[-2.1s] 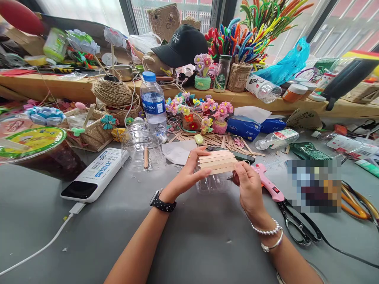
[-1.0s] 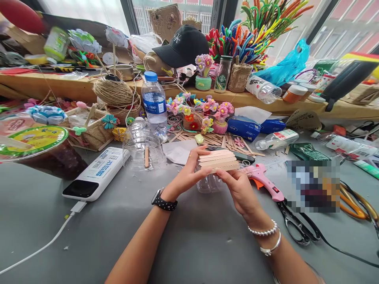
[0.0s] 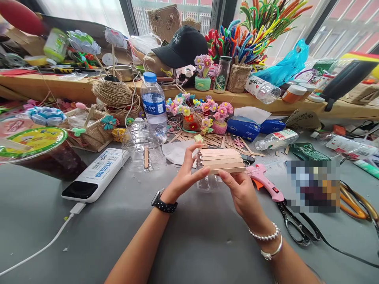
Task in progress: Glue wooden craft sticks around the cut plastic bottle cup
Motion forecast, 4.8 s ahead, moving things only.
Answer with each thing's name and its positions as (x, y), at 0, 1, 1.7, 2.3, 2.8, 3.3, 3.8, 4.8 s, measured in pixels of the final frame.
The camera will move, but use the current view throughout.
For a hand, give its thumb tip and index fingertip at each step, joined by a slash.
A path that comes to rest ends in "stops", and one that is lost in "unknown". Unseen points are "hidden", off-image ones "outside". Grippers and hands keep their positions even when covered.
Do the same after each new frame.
clear plastic bottle cup partly covered with craft sticks: (218, 164) (218, 156) (196, 147) (183, 144) (180, 146) stops
wooden craft stick: (227, 170) (227, 168) (221, 163) (217, 160) (214, 162) stops
left hand: (210, 168)/(204, 146) (210, 167)/(197, 144) (198, 156)/(179, 140) (190, 151)/(186, 140) (209, 158)/(202, 145) (215, 162)/(215, 160) (215, 164)/(218, 163) (217, 165)/(218, 165)
right hand: (221, 172)/(214, 161) (226, 169)/(236, 157) (237, 169)/(234, 168) (235, 171)/(232, 161) (228, 172)/(227, 166) (222, 172)/(218, 170) (219, 174)/(210, 177) (219, 176)/(212, 181)

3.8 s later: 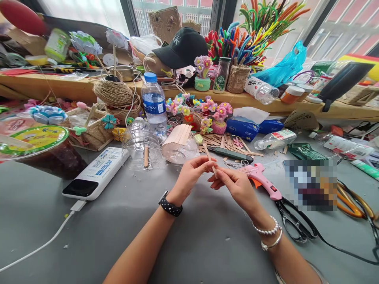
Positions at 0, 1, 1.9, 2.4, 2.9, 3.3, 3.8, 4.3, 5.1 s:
wooden craft stick: (210, 160) (211, 162) (211, 162) (207, 159) (209, 157) (216, 162) (221, 164) (223, 166) (224, 167)
left hand: (214, 163)/(217, 161) (216, 163)/(217, 164) (211, 158)/(213, 157) (211, 158)/(214, 157) (208, 156)/(212, 167) (214, 159)/(210, 170) (217, 164)/(219, 177) (219, 167)/(218, 182) (221, 169)/(221, 184)
right hand: (217, 173)/(209, 175) (218, 175)/(211, 180) (224, 170)/(220, 165) (228, 169)/(227, 181) (218, 174)/(218, 183) (229, 166)/(223, 164) (230, 165)/(222, 159) (230, 164)/(223, 162) (234, 163)/(224, 163)

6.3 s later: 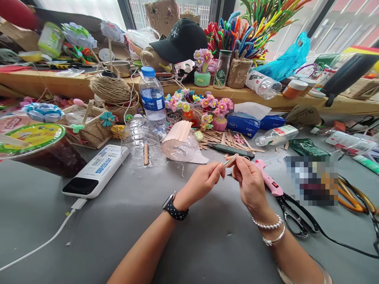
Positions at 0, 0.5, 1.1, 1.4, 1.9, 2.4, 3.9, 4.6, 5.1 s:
wooden craft stick: (226, 164) (228, 165) (227, 165) (229, 168) (228, 168) (222, 161) (222, 162) (219, 161) (212, 158)
left hand: (223, 166)/(223, 180) (224, 167)/(223, 182) (224, 167)/(222, 182) (226, 170)/(225, 184) (225, 168)/(222, 183) (221, 161)/(220, 175) (220, 165)/(217, 176) (223, 159)/(217, 173) (215, 155)/(216, 168)
right hand: (238, 159)/(227, 159) (238, 158)/(229, 161) (239, 157)/(228, 160) (241, 157)/(232, 166) (236, 160)/(233, 158) (232, 165)/(229, 160) (222, 171)/(223, 179) (217, 180)/(221, 189) (219, 186)/(229, 197)

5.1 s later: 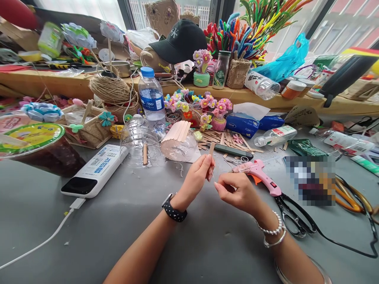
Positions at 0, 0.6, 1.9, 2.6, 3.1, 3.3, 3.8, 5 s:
wooden craft stick: (210, 158) (213, 164) (196, 152) (209, 160) (210, 160) (210, 160) (207, 162) (193, 153)
left hand: (213, 155)/(214, 168) (217, 159)/(221, 169) (201, 149)/(203, 151) (213, 159)/(215, 165) (214, 161)/(215, 168) (212, 160)/(214, 166) (209, 158)/(212, 164) (197, 149)/(201, 154)
right hand: (217, 186)/(227, 197) (232, 168)/(234, 186) (226, 165)/(224, 162) (217, 174)/(210, 168) (218, 175)/(212, 175) (217, 174)/(212, 175) (222, 169)/(216, 171) (223, 167)/(223, 149)

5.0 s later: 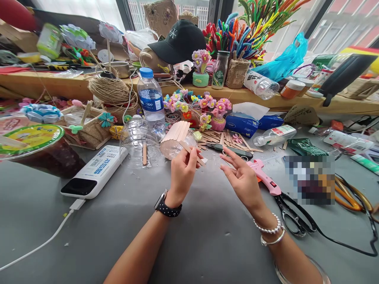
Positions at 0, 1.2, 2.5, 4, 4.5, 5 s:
wooden craft stick: (192, 153) (217, 159) (214, 162) (202, 164) (202, 169) (202, 174)
left hand: (197, 149)/(201, 154) (208, 171)/(209, 165) (205, 170)/(201, 165) (206, 156)/(202, 168) (204, 159)/(201, 172) (206, 160)/(201, 173)
right hand: (223, 167)/(223, 149) (225, 162)/(225, 165) (222, 164)/(221, 167) (211, 173)/(213, 182) (208, 177)/(206, 185) (206, 178)/(204, 189)

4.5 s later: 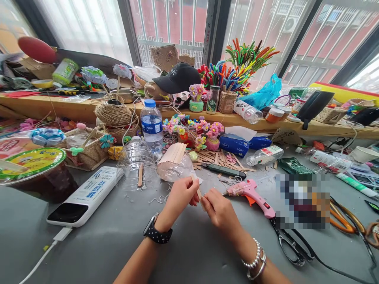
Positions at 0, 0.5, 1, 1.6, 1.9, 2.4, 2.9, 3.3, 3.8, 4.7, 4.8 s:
right hand: (204, 199)/(202, 208) (202, 202)/(201, 213) (204, 203)/(201, 213) (205, 200)/(201, 206) (206, 199)/(203, 207) (206, 199)/(200, 203) (211, 194)/(205, 196) (216, 190)/(216, 202) (208, 198)/(204, 198) (205, 197)/(205, 189) (205, 199)/(204, 194)

